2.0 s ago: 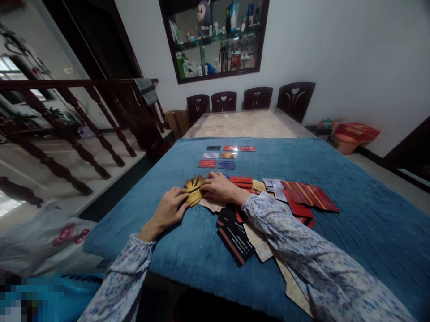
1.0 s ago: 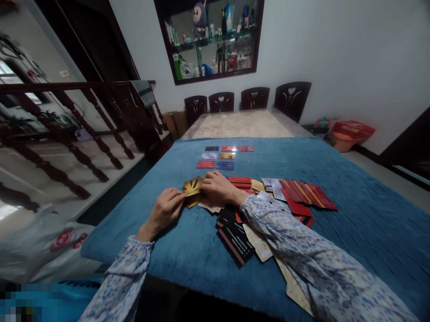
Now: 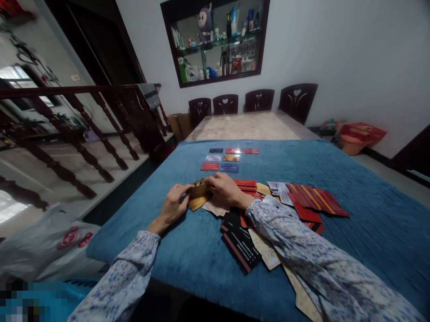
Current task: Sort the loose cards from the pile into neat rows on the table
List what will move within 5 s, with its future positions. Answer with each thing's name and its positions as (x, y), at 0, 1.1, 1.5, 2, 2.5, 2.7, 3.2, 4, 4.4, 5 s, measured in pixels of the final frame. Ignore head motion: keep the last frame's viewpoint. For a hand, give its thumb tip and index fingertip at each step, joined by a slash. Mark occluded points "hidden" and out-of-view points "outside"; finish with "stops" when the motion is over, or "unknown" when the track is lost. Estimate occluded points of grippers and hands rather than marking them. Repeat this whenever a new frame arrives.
gold card: (198, 191) (200, 181) (202, 180) (203, 182) (203, 181) (202, 181) (204, 180) (217, 166) (225, 159) (231, 154)
left hand: (188, 194)/(194, 187) (196, 185)/(197, 181) (195, 185)/(194, 177) (192, 188)/(195, 173) (193, 188)/(195, 173) (192, 188)/(194, 174) (193, 188)/(196, 175) (208, 175)/(212, 168) (215, 168)/(220, 161) (222, 162)/(226, 156)
right hand: (211, 188)/(204, 185) (208, 188)/(208, 187) (211, 182)/(206, 180) (214, 179)/(207, 177) (212, 186)/(208, 174) (213, 188)/(208, 173) (214, 188)/(210, 176) (225, 177)/(225, 169) (232, 168)/(233, 164) (237, 163)/(237, 159)

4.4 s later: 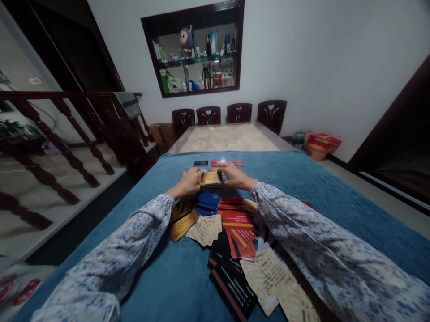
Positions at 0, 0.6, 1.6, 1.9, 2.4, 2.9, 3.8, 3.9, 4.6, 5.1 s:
gold card: (211, 178) (216, 171) stops
left hand: (201, 185)/(206, 177) (207, 177)/(211, 170) (208, 176)/(211, 172) (208, 176)/(210, 172) (208, 174)/(212, 168) (212, 176)/(217, 170) (241, 195)/(248, 186) (246, 197)/(255, 188) (288, 213)/(307, 206) (293, 215)/(293, 210)
right hand: (219, 184)/(219, 179) (224, 177)/(223, 173) (224, 176)/(224, 173) (224, 175)/(224, 174) (226, 174)/(223, 166) (236, 171)/(232, 169) (270, 187)/(266, 189) (278, 189)/(273, 192) (307, 207)/(307, 207) (294, 203)/(285, 200)

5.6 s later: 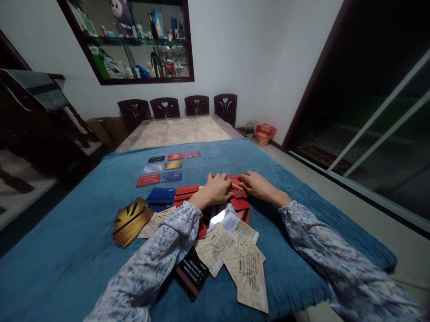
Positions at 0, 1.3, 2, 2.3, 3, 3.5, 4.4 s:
red card with white text: (236, 183) (208, 183) (208, 182) (207, 180) (206, 179) (205, 177) (205, 175)
left hand: (233, 194)/(230, 189) (208, 189)/(205, 191) (204, 188)/(203, 194) (201, 187)/(203, 192) (195, 180)/(203, 178) (194, 178)/(199, 171) (195, 184)/(199, 174)
right hand: (238, 183)/(238, 183) (206, 191)/(205, 186) (214, 186)/(211, 186) (212, 184)/(212, 186) (214, 173)/(209, 172) (215, 179)/(207, 170) (215, 180)/(209, 167)

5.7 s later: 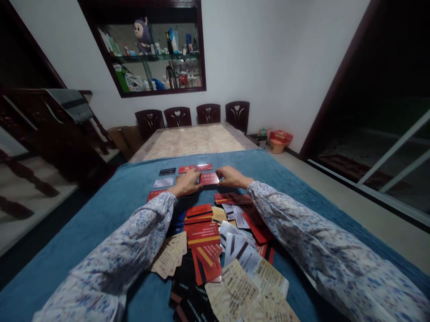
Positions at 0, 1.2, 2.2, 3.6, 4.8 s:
red card with white text: (210, 179) (205, 167) stops
left hand: (202, 187)/(202, 179) (197, 173)/(199, 171) (196, 173)/(198, 172) (204, 180)/(207, 176) (221, 205)/(219, 207)
right hand: (219, 184)/(217, 180) (212, 172)/(211, 169) (214, 172)/(211, 170) (228, 174)/(223, 176) unknown

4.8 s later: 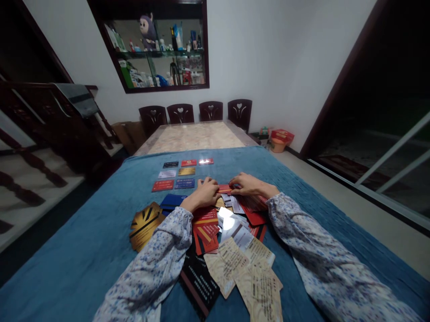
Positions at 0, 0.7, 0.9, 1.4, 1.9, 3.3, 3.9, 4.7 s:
red card with white text: (225, 189) (226, 186) (224, 186) (222, 184) (222, 184) (221, 182) (221, 183) (214, 177)
left hand: (219, 194)/(218, 197) (216, 188)/(216, 194) (212, 186)/(216, 191) (211, 185)/(217, 180) (212, 191)/(215, 181) (211, 190)/(215, 183) (210, 190)/(212, 184) (205, 184)/(207, 179)

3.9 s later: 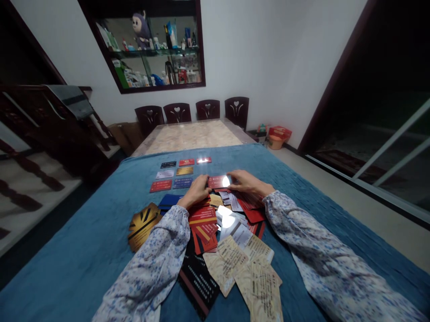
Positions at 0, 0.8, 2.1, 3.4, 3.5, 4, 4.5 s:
red card with white text: (219, 182) (213, 175) (206, 164) (205, 161) stops
left hand: (209, 189)/(211, 183) (203, 183)/(205, 178) (198, 171)/(199, 166) (197, 166)/(198, 165) stops
right hand: (228, 187)/(225, 180) (222, 180)/(219, 173) (213, 169)/(211, 164) (211, 164)/(211, 161) stops

